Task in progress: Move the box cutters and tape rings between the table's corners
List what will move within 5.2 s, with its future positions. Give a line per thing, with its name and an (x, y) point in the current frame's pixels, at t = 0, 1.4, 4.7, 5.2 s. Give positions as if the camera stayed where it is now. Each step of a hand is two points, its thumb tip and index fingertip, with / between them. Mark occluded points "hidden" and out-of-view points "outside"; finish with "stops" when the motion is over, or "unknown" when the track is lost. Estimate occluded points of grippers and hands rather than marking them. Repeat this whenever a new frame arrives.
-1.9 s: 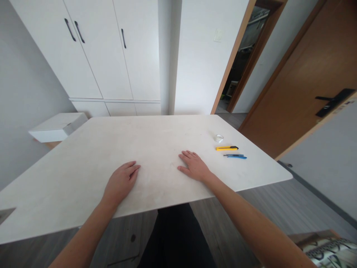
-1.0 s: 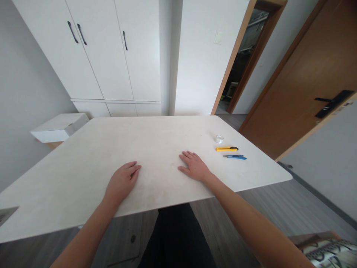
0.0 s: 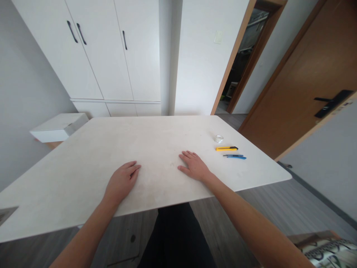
blue box cutter: (235, 156) (232, 155) (74, 168) (74, 168)
yellow box cutter: (226, 148) (226, 148) (87, 168) (87, 162)
right hand: (178, 167)/(179, 155) (234, 156)/(228, 153) (75, 157)/(83, 148) (150, 144)/(151, 143)

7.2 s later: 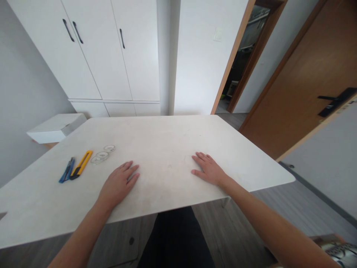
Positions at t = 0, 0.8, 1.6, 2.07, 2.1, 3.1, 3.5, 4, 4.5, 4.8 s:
bunch of clear tape rings: (103, 155) (103, 155) (103, 155) (103, 155) (103, 155) (103, 155) (103, 155) (101, 153) (95, 156) (92, 156)

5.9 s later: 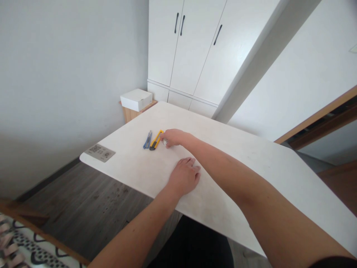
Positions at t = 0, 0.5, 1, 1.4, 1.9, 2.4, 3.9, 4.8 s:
bunch of clear tape rings: (165, 141) (189, 145) (229, 174) (235, 176) (234, 176) (233, 176) (293, 189) (297, 191)
right hand: (168, 147)/(162, 141) (190, 150)/(187, 144) (233, 183)/(225, 170) (241, 183)/(228, 170) (238, 182)/(228, 172) (237, 184)/(228, 175) (296, 196)/(288, 186) (226, 160)/(226, 161)

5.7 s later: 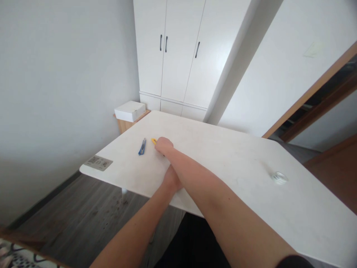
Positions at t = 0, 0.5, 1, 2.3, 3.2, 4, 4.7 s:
blue box cutter: (142, 147) (142, 147) (142, 147) (163, 147) outside stops
yellow box cutter: (155, 142) (261, 179) (285, 194) (290, 195) stops
right hand: (151, 148)/(154, 146) (271, 184)/(264, 181) (296, 199)/(285, 190) (166, 151)/(165, 150) (289, 202)/(280, 191) (232, 187)/(232, 176) (232, 188)/(232, 176)

